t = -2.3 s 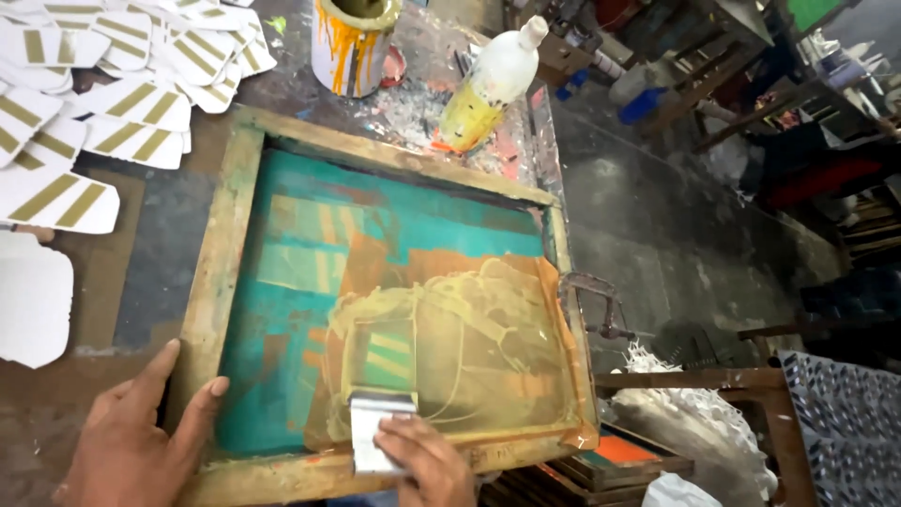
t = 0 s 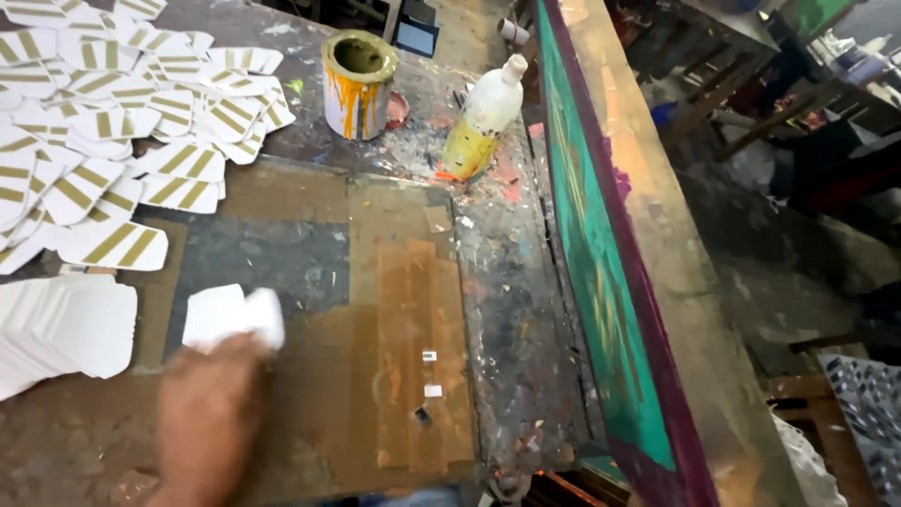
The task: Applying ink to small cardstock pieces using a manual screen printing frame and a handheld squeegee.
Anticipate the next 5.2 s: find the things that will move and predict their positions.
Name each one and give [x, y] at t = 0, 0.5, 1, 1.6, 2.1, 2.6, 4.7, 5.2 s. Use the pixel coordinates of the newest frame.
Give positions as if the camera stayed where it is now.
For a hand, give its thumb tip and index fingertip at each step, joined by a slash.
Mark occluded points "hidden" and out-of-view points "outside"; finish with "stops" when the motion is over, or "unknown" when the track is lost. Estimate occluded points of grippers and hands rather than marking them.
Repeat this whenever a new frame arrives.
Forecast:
wooden screen printing frame with green mesh: hidden hidden [612, 281] [408, 329] [411, 337] [396, 327] hidden hidden
small metal squeegee: hidden hidden hidden [399, 417] [454, 427] [396, 421] hidden hidden
white cardstock piece: [263, 320] [393, 350] [410, 359] hidden hidden hidden hidden hidden
white cardstock piece: [213, 318] [213, 318] [213, 318] [213, 318] [213, 318] [213, 318] [386, 336] [397, 352]
left hand: [258, 371]/[265, 345] [434, 430]/[417, 356] [429, 444]/[412, 359] [206, 392]/[202, 372] [239, 416]/[202, 384] [238, 426]/[198, 384] [429, 427]/[409, 354] [445, 450]/[425, 368]

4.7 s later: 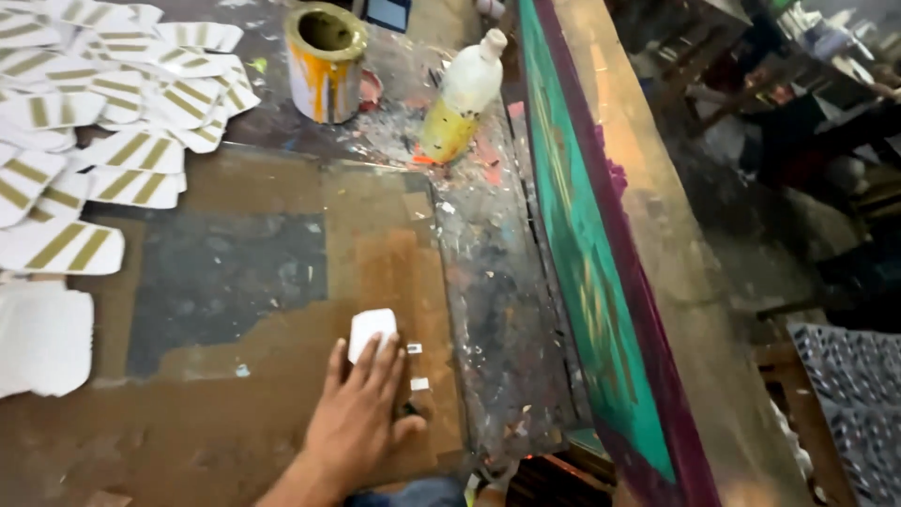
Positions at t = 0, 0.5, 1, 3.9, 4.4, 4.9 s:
wooden screen printing frame with green mesh: hidden hidden [577, 260] hidden hidden [521, 270]
small metal squeegee: hidden hidden [665, 405] hidden hidden [615, 386]
white cardstock piece: [373, 337] [385, 353] [391, 359] hidden hidden hidden
white cardstock piece: hidden hidden hidden [197, 342] [376, 336] [406, 350]
left hand: [423, 428]/[398, 354] [440, 451]/[416, 368] [422, 469]/[405, 381] [277, 425]/[218, 372] [423, 417]/[402, 344] [397, 431]/[365, 340]

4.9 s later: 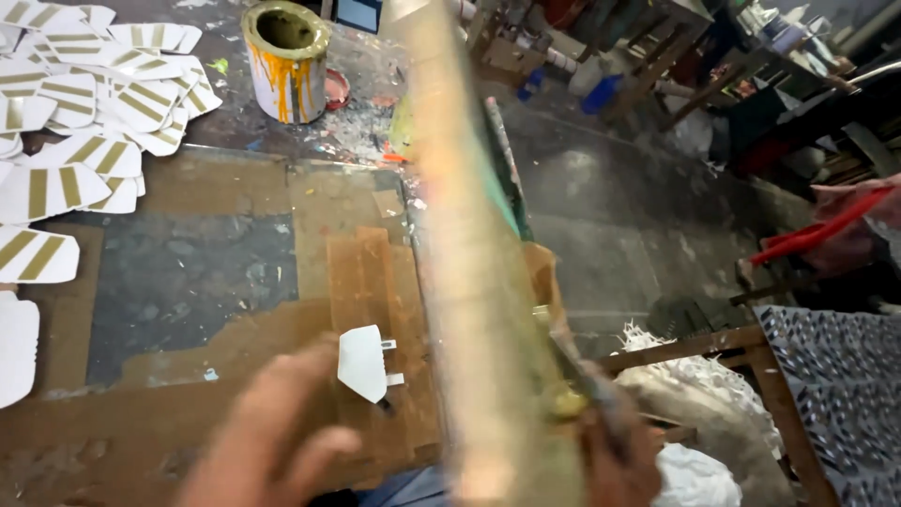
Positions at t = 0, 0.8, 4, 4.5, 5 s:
wooden screen printing frame with green mesh: [486, 275] [354, 338] hidden hidden hidden
small metal squeegee: [580, 387] [344, 374] hidden hidden hidden
stack of blank white cards: [17, 348] [17, 348] [52, 353] stops
white cardstock piece: hidden hidden hidden [325, 358] [358, 366]
left hand: [353, 444]/[320, 353] [177, 443]/[127, 403] [135, 373]/[130, 356] [377, 432]/[353, 359] [395, 473]/[373, 381]
right hand: [576, 481]/[583, 453] [379, 400]/[348, 381] unknown

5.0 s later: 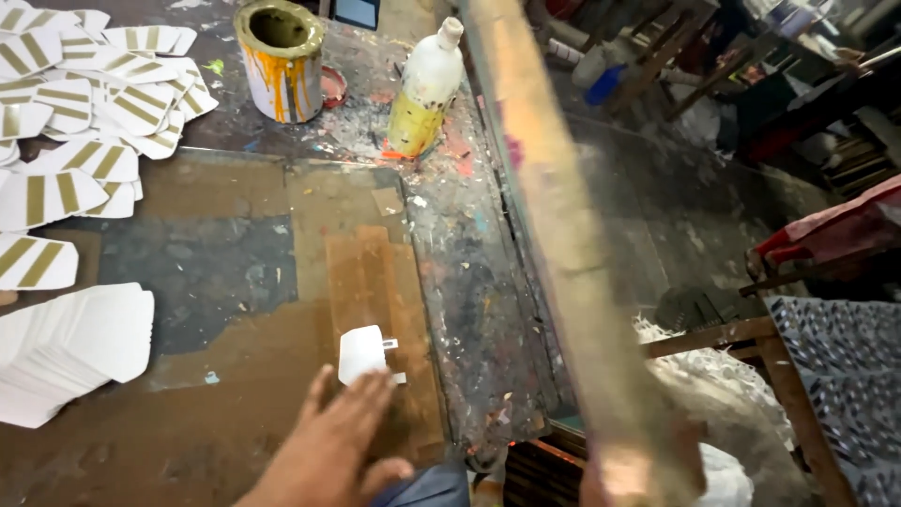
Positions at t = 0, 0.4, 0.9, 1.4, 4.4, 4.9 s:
wooden screen printing frame with green mesh: hidden [352, 308] [365, 321] [363, 318] hidden [361, 278]
small metal squeegee: hidden [481, 374] [373, 403] [363, 432] hidden [473, 381]
left hand: [404, 464]/[378, 372] [132, 411]/[146, 376] [200, 430]/[137, 395] [197, 433]/[139, 402] [405, 450]/[381, 362] [132, 420]/[156, 341]

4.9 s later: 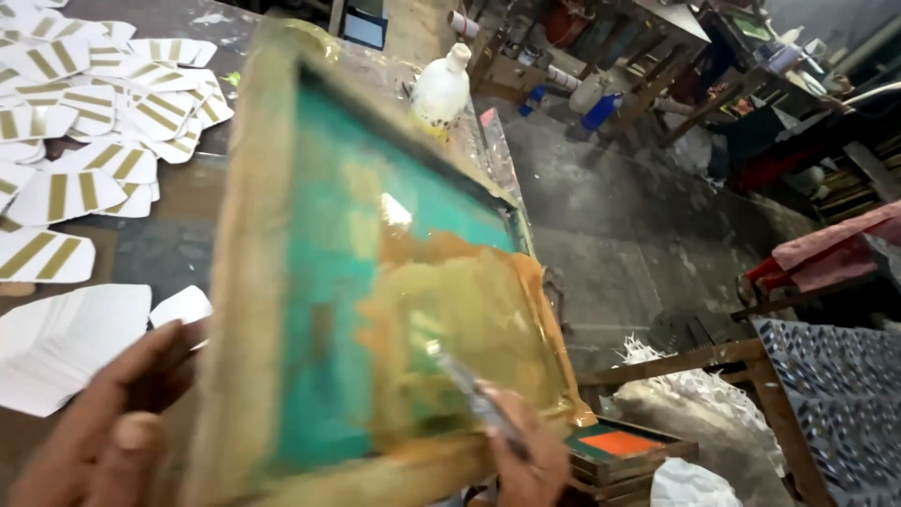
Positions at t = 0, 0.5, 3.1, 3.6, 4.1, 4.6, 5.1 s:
wooden screen printing frame with green mesh: [380, 289] [359, 329] hidden hidden hidden [362, 320] [365, 333]
small metal squeegee: [476, 394] [368, 451] hidden hidden hidden [435, 418] [367, 361]
white cardstock piece: [183, 310] [183, 310] [361, 354] [357, 357] [366, 364] hidden hidden
left hand: [171, 403]/[193, 334] [183, 410]/[145, 383] [400, 460]/[384, 378] [403, 444]/[387, 366] [394, 477]/[379, 389] [171, 384]/[156, 367] [208, 416]/[152, 380]
right hand: [495, 425]/[498, 390] [394, 482]/[371, 454] unknown

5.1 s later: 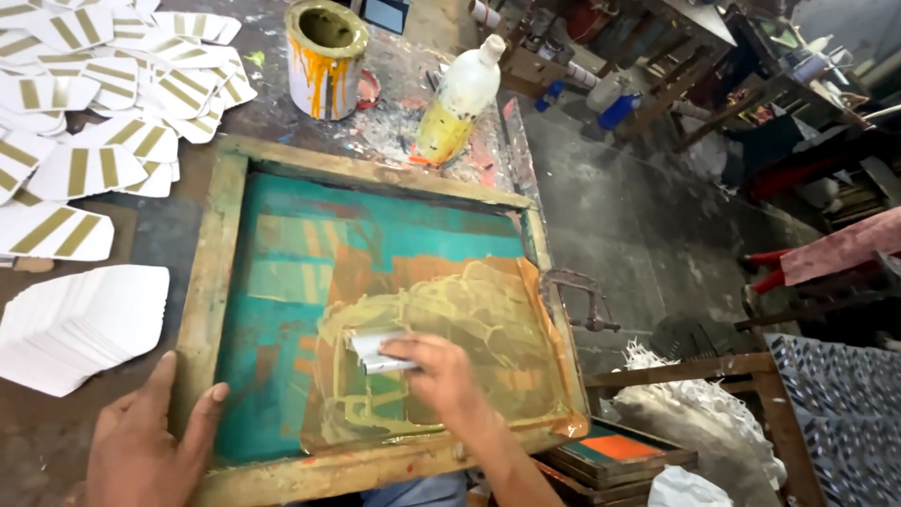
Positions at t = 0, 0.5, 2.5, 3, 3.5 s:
wooden screen printing frame with green mesh: [380, 321] [382, 315] hidden [450, 256] [383, 316]
small metal squeegee: [383, 351] [383, 425] hidden [547, 381] [390, 439]
left hand: [222, 399]/[166, 361] [220, 393]/[166, 354] [428, 424]/[410, 350] [307, 382]/[302, 304] [223, 398]/[160, 358]
right hand: [411, 381]/[386, 355] [410, 466]/[387, 432] unknown

